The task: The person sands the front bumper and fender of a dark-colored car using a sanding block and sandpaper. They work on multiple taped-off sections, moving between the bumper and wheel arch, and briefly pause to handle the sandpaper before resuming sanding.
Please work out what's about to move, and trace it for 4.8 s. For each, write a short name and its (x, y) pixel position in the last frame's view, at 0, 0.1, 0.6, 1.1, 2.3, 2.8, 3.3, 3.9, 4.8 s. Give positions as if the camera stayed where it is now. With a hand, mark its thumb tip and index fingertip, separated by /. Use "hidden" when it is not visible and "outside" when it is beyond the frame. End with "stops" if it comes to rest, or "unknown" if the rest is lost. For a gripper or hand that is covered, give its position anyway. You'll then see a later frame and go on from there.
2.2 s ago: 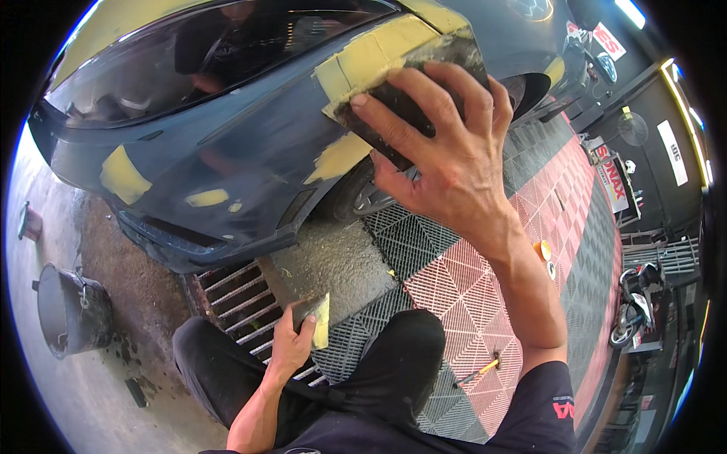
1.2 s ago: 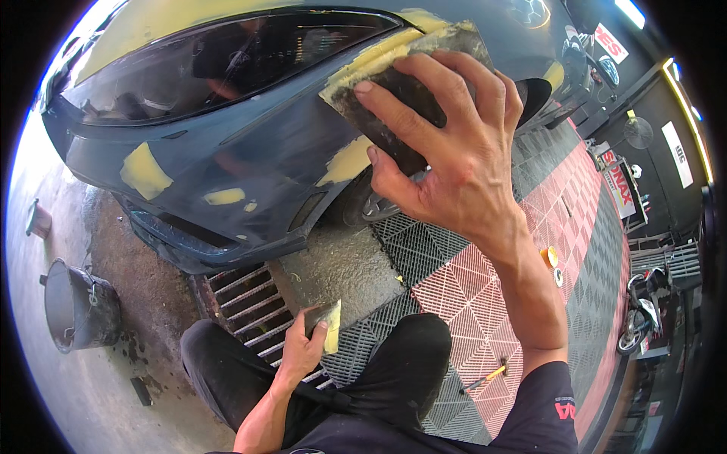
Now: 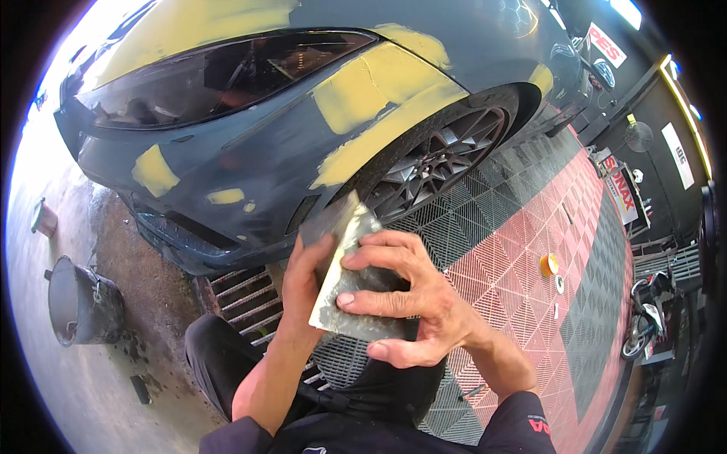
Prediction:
wide metal putty spreader: (366, 284) (390, 269) (411, 228) (407, 85) (422, 102) (411, 78) (422, 87) (431, 129) (404, 105)
small metal spreader with yellow putty: (329, 229) (339, 235) (260, 245) (278, 290) (283, 291) (283, 291) (286, 293) (286, 296) (280, 301)
left hand: (326, 239)/(334, 213) (329, 229)/(336, 198) (244, 247)/(234, 219) (273, 283)/(272, 273) (277, 287)/(278, 276) (277, 287)/(276, 277) (281, 288)/(280, 279) (280, 291)/(278, 282) (274, 295)/(273, 285)
right hand: (379, 341)/(347, 297) (395, 331)/(368, 290) (410, 280)/(391, 240) (384, 140)/(376, 85) (401, 157)/(392, 106) (389, 131)/(377, 82) (403, 139)/(388, 94) (387, 156)/(417, 109) (345, 116)/(391, 75)

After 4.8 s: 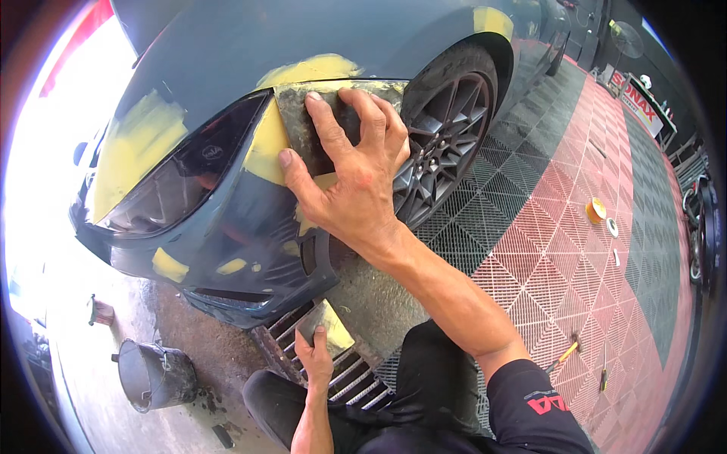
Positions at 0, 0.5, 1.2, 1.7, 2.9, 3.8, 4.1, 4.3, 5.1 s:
wide metal putty spreader: (338, 125) (334, 134) (341, 120) (328, 138) (329, 201) (325, 151) (312, 180) (310, 197) (333, 122)
right hand: (291, 162)/(310, 105) (293, 171)/(306, 116) (296, 159)/(308, 105) (289, 178)/(296, 118) (307, 250)/(306, 188) (295, 196)/(303, 133) (289, 230)/(288, 171) (288, 244)/(285, 191) (294, 166)/(307, 105)

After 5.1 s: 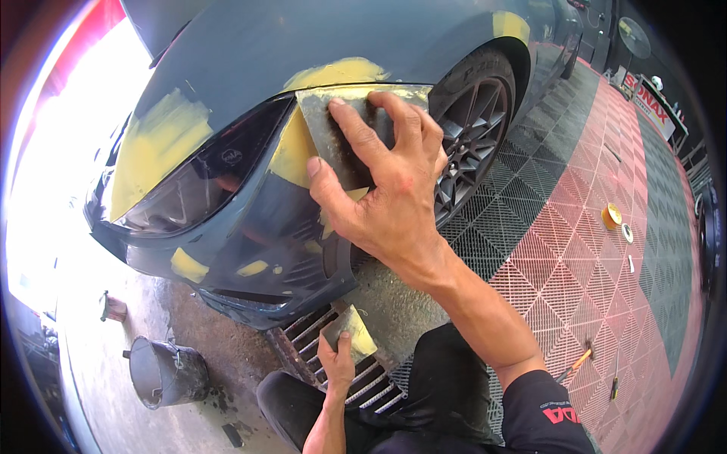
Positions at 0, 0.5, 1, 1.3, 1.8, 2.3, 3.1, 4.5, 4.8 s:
wide metal putty spreader: (361, 131) (331, 198) (334, 258) (380, 311) (381, 146) (367, 130) (339, 179) (428, 222) (391, 154)
small metal spreader with yellow putty: (348, 335) (350, 335) (342, 342) (323, 322) (320, 359) (320, 356) (326, 352) (324, 335) (339, 333)
left hand: (344, 331)/(341, 322) (345, 331)/(342, 321) (332, 329)/(329, 316) (306, 318)/(307, 293) (303, 357)/(303, 339) (308, 354)/(305, 339) (315, 351)/(311, 336) (312, 333)/(310, 313) (332, 330)/(328, 313)
right hand: (321, 174)/(335, 113) (302, 236)/(305, 178) (328, 312)/(311, 261) (387, 362)/(355, 328) (342, 183)/(356, 127) (326, 167)/(339, 113) (306, 216)/(312, 161) (457, 253)/(438, 211) (433, 186)/(406, 150)

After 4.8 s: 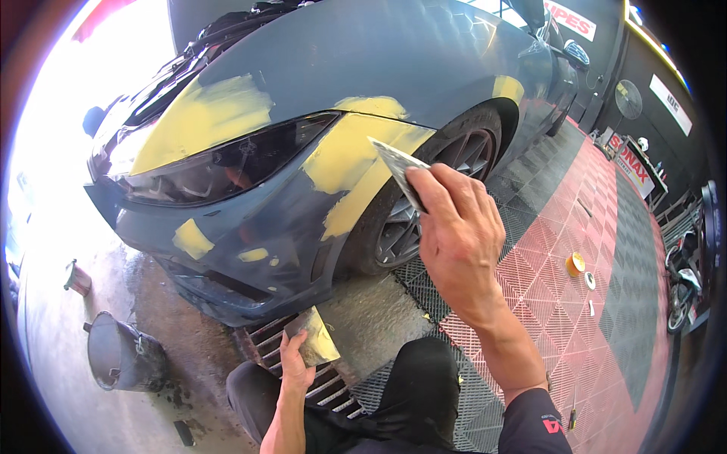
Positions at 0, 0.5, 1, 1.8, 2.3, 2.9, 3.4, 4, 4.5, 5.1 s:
wide metal putty spreader: (402, 174) (369, 141) (368, 137) (386, 137) (405, 139) (450, 279) (451, 275) (399, 321) (407, 289) (430, 226)
small metal spreader with yellow putty: (311, 337) (315, 338) (316, 337) (319, 337) (318, 337) (366, 333) (387, 302) (367, 294) (304, 297) (273, 348)
left hand: (305, 333)/(302, 317) (309, 334)/(307, 319) (309, 333)/(307, 320) (311, 333)/(309, 318) (311, 333)/(308, 318) (360, 322)/(364, 301) (370, 286)/(384, 276) (360, 287)/(361, 265) (293, 285)/(290, 264) (261, 343)/(254, 326)
right hand: (427, 204)/(416, 172) (392, 170)/(384, 146) (390, 165)/(385, 138) (409, 166)/(403, 141) (429, 167)/(421, 140) (443, 257)/(452, 246) (453, 296)/(443, 285) (401, 352)/(384, 351) (413, 322)/(379, 310) (456, 229)/(430, 205)

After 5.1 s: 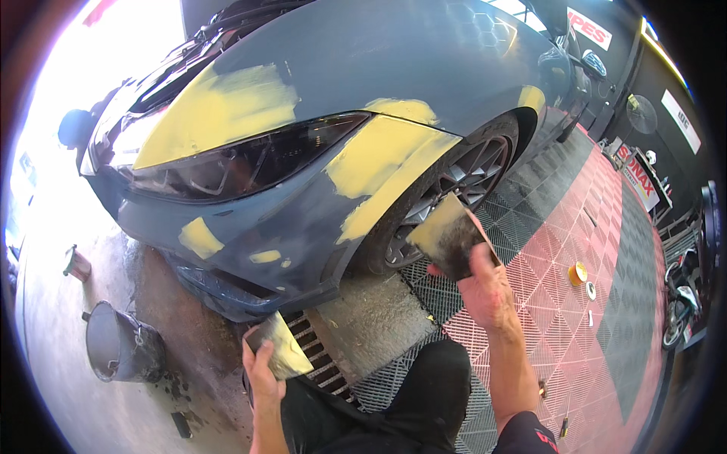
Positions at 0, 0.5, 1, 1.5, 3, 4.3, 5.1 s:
wide metal putty spreader: (452, 237) (429, 163) (421, 157) (419, 164) (418, 287) (437, 159) (392, 276)
small metal spreader with yellow putty: (279, 347) (293, 363) (294, 364) (294, 365) (312, 325) (321, 338) (320, 341)
left hand: (268, 343)/(261, 324) (284, 359)/(281, 347) (286, 361)/(282, 348) (286, 362)/(282, 349) (293, 314)/(297, 291) (315, 334)/(313, 319) (312, 337)/(313, 318)
right hand: (478, 243)/(452, 215) (394, 190)/(406, 151) (380, 181)/(393, 147) (375, 185)/(389, 153) (430, 317)/(396, 303) (408, 180)/(401, 134) (390, 283)/(413, 247)

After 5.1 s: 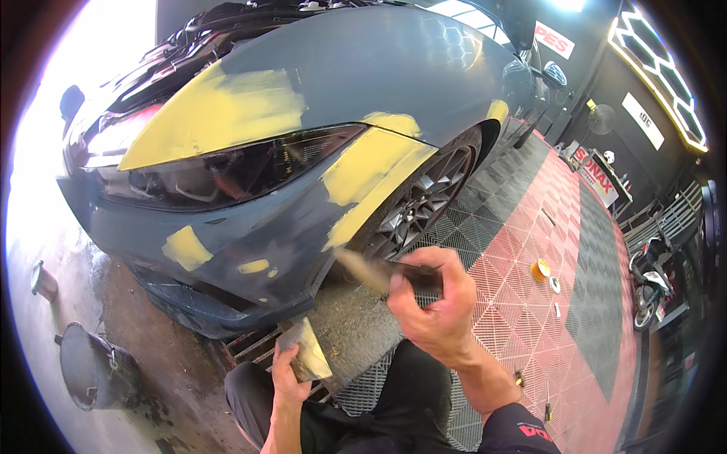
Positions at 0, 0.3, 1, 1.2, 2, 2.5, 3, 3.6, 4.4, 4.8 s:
wide metal putty spreader: (389, 276) (406, 328) (405, 294) (399, 325) (390, 336) (450, 365) (432, 234) (431, 174) (429, 172) (430, 164)
small metal spreader with yellow putty: (304, 351) (350, 360) (348, 325) (320, 315) (307, 336) (275, 381) (286, 383) stops
left hand: (296, 347)/(295, 328) (338, 348)/(343, 321) (327, 319)/(336, 298) (306, 306)/(296, 286) (299, 328)/(294, 301) (272, 372)/(272, 360) (282, 378)/(286, 369) stops
right hand: (386, 283)/(408, 248) (385, 326)/(396, 301) (405, 337)/(378, 323) (403, 360)/(371, 352) (383, 378)/(357, 360) (494, 367)/(490, 335) (430, 266)/(426, 215) (425, 220)/(389, 169) (432, 219)/(387, 167) (435, 210)/(390, 160)

